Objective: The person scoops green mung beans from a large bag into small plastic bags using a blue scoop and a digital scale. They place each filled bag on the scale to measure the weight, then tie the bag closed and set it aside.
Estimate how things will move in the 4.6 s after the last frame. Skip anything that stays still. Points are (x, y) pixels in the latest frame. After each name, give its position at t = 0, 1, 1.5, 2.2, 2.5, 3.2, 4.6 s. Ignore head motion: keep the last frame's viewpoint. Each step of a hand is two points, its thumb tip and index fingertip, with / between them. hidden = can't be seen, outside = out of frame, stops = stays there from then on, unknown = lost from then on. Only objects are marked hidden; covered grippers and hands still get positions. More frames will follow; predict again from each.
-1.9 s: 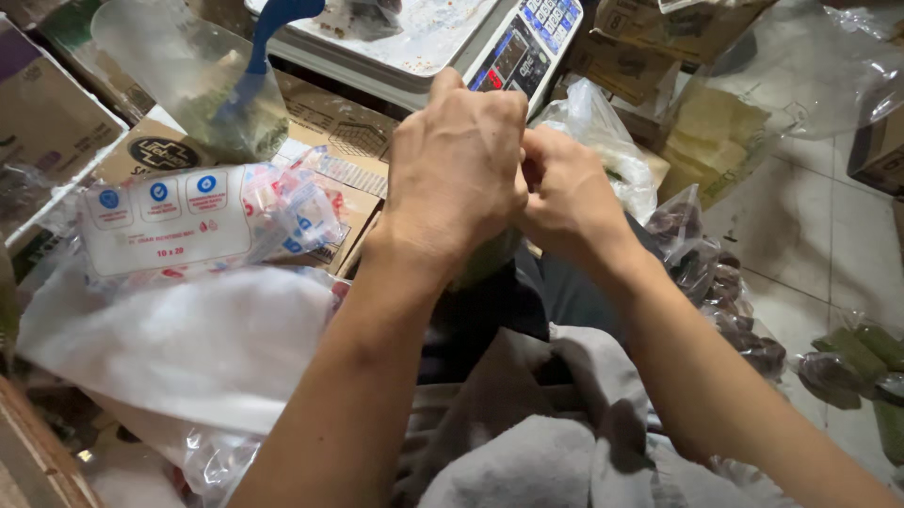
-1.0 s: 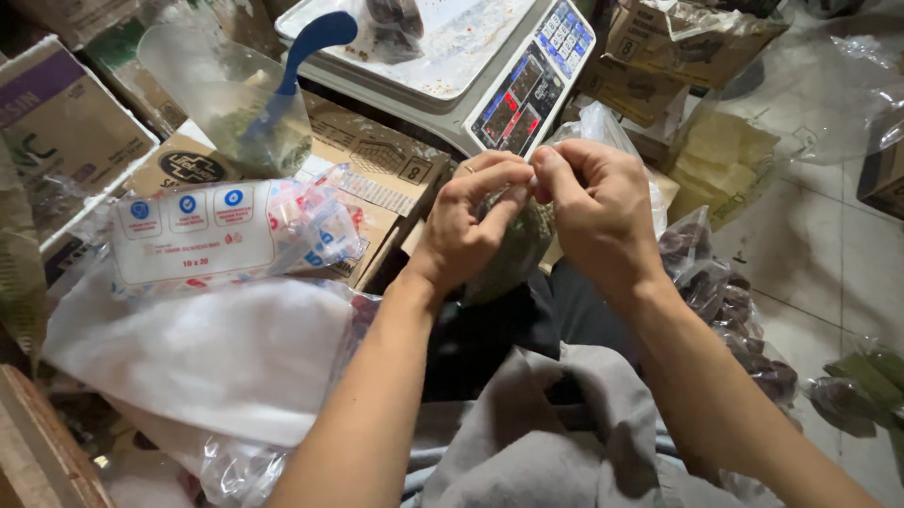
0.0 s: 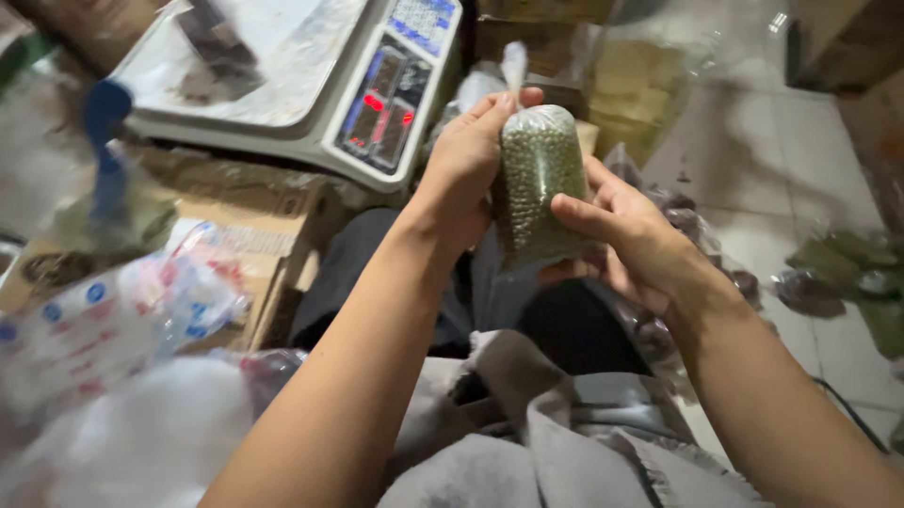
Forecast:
small knotted bag of mung beans: (541, 183) (880, 339) (812, 179) stops
left hand: (506, 96)/(537, 102) (835, 327)/(777, 274) (827, 315)/(776, 260) (794, 271)/(772, 261) (748, 229)/(733, 219) (552, 159)/(555, 169) (209, 275)/(166, 272)
right hand: (560, 202)/(534, 156) (902, 355)/(884, 350) outside outside (879, 324)/outside (731, 215)/(725, 225) (219, 300)/(228, 297)

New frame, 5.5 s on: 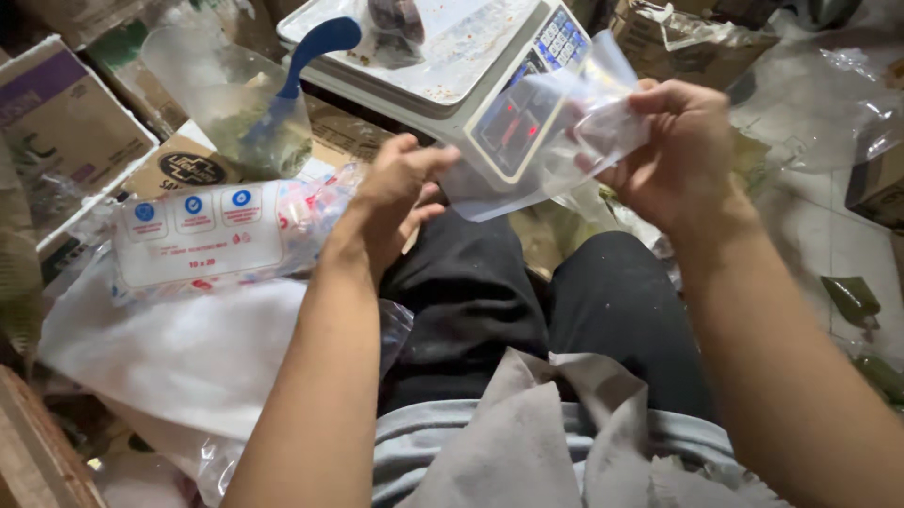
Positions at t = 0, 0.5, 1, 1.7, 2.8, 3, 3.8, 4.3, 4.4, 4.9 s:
small clear open plastic bag: (544, 141) (609, 160) (557, 213) (565, 212) (444, 185) (458, 197) (460, 205) (480, 221) (484, 225) (499, 233)
blue plastic scoop: (290, 89) (290, 89) (290, 89) (290, 89) (302, 100) (295, 100) (284, 26) (347, 116) (351, 130) (371, 148)
left hand: (451, 155)/(415, 141) (516, 170)/(479, 144) (556, 187)/(505, 162) (546, 222)/(558, 213) (384, 172)/(400, 161) (403, 177)/(417, 173) (407, 193)/(423, 179) (462, 239)/(430, 207) (469, 247)/(441, 216) (473, 238)/(483, 231)
right hand: (641, 96)/(621, 94) (717, 132)/(680, 122) (572, 205)/(597, 168) (578, 221)/(582, 202) (349, 56)/(367, 47) (348, 40)/(341, 50) outside (408, 119)/(409, 113) (416, 154)/(419, 147) (366, 158)/(373, 141)

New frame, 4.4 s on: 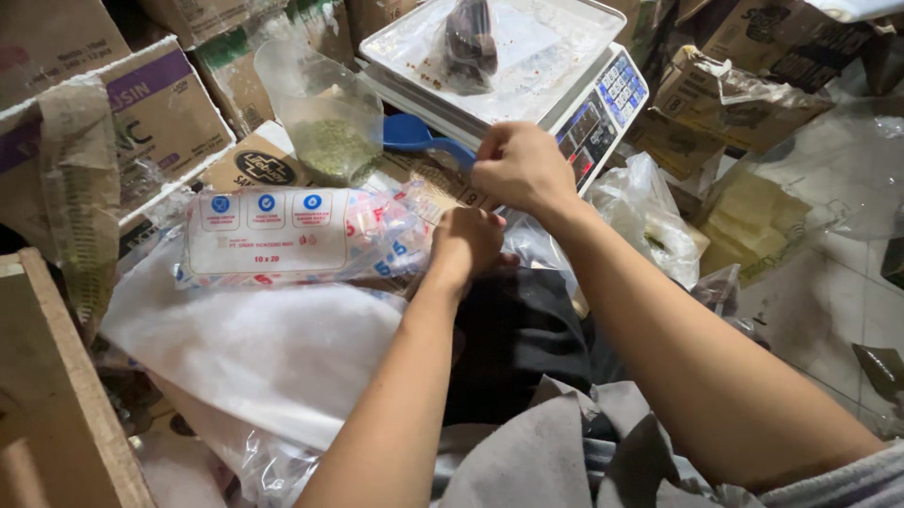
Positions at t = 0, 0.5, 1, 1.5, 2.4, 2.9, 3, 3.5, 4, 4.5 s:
small clear open plastic bag: (531, 246) (551, 257) hidden hidden (546, 234) (549, 243) (564, 237) (584, 231) (599, 223) (638, 179)
blue plastic scoop: (428, 141) (447, 155) stops
translucent plastic cup: (322, 113) (322, 113) (329, 110) (299, 95) (622, 136) (734, 205) (744, 201) (807, 194) (820, 180) (874, 150)
left hand: (514, 265)/(490, 232) (521, 257)/(532, 252) (548, 237)/(534, 217) (537, 221)/(533, 219) (543, 217)/(534, 192) (609, 215)/(609, 174) (622, 216)/(624, 172) (651, 212)/(656, 166) (669, 207)/(667, 151) (724, 134)/(700, 103)
right hand: (485, 171)/(487, 164) (437, 169)/(444, 154) (383, 150)/(379, 113) (351, 151)/(365, 137) (662, 183)/(700, 168) (783, 208)/(756, 201) (798, 202)/(765, 194) (827, 180)/(809, 178) (841, 160)/(814, 159) (862, 206)/outside

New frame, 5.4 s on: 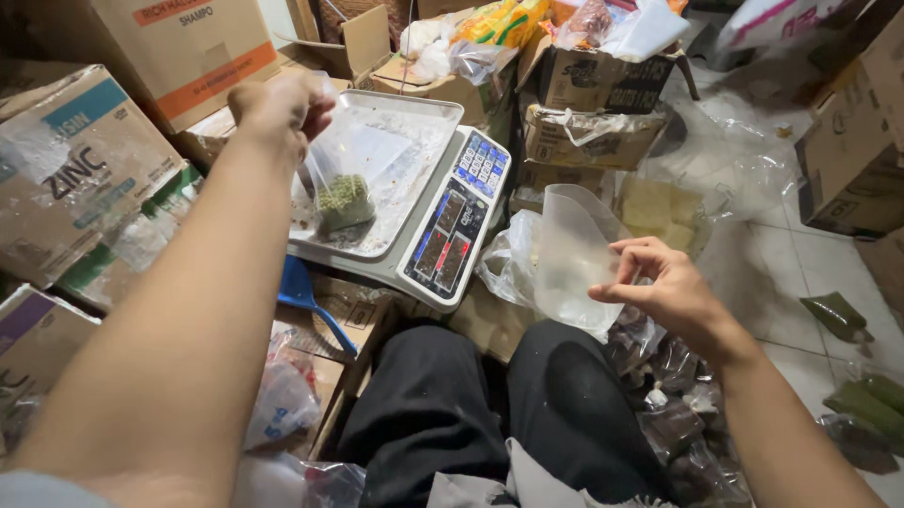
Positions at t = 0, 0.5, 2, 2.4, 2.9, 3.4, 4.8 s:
translucent plastic cup: (579, 261) (570, 257) (612, 264) (596, 283) (611, 261) (598, 257) (619, 264)
large white plastic bag of mung beans: (511, 261) (511, 261) (575, 262) (572, 257) (580, 246) (570, 246) (550, 275)
left hand: (318, 90)/(316, 89) (332, 91)/(301, 83) (571, 250)/(526, 233) (554, 254)/(509, 249) (571, 222)/(570, 213) (570, 227)/(566, 210) (518, 228)/(503, 211)
right hand: (598, 297)/(627, 297) (582, 292)/(610, 292) (599, 272)/(658, 238) (579, 289)/(640, 283) (596, 270)/(646, 249) (576, 264)/(576, 273) (659, 255)/(661, 261)

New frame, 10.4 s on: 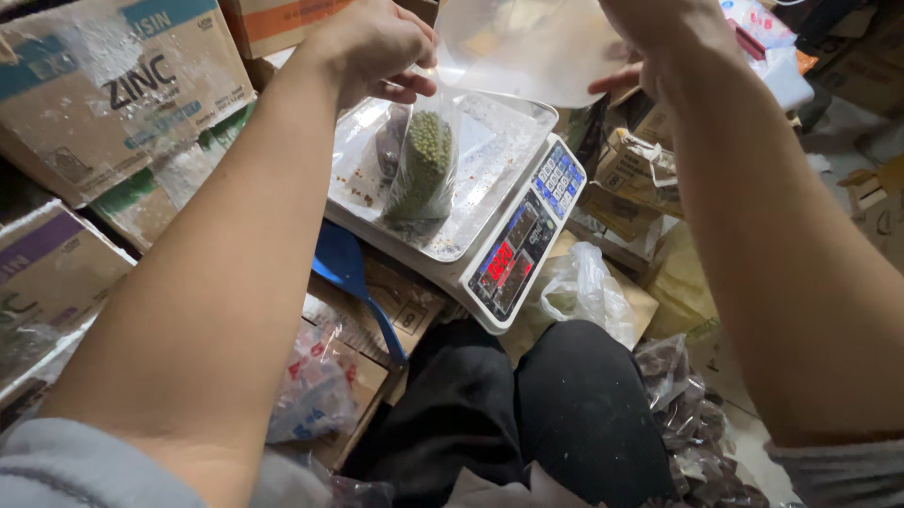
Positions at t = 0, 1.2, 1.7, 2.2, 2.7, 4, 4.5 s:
translucent plastic cup: hidden hidden hidden (540, 49) (300, 148) (246, 249) (246, 249)
left hand: (435, 58)/(442, 50) (418, 44)/(414, 64) (415, 53)/(410, 68) (394, 34)/(402, 39) (194, 114)/(200, 125) (413, 204)/(404, 201) (395, 238)/(384, 229)

